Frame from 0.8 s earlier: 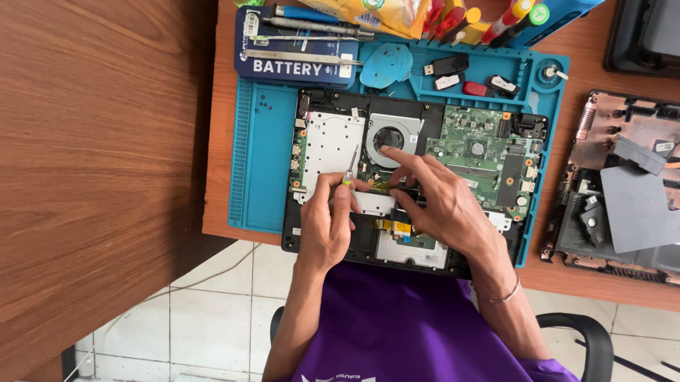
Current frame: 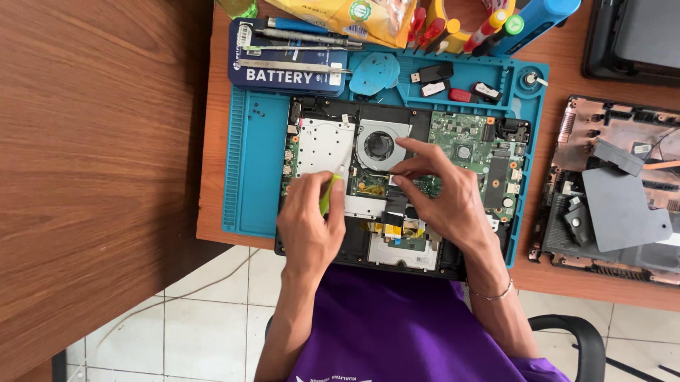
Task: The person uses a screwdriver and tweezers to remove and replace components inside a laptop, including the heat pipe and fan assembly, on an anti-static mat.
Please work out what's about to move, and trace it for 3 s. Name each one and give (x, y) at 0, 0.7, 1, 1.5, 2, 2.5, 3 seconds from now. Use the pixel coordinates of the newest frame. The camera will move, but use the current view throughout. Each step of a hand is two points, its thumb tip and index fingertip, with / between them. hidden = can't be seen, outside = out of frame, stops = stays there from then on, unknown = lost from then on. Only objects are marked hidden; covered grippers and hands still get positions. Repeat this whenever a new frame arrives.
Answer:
small green-handled screwdriver: (334, 183) (319, 172) (315, 159) (315, 159) (315, 159) hidden hidden
small black piece: (379, 144) (379, 144) (370, 145) (385, 114) (391, 96) stops
left hand: (338, 181)/(331, 181) (330, 176)/(314, 173) (329, 172)/(319, 173) (330, 174)/(324, 175) (333, 174)/(328, 175) (357, 169)/(349, 150) (352, 170)/(352, 149)
right hand: (397, 180)/(402, 138) (384, 193)/(397, 125) (376, 152)/(372, 138) (397, 118)/(392, 110) (400, 103)/(398, 83) (403, 165)/(407, 109) (403, 148)/(410, 104)

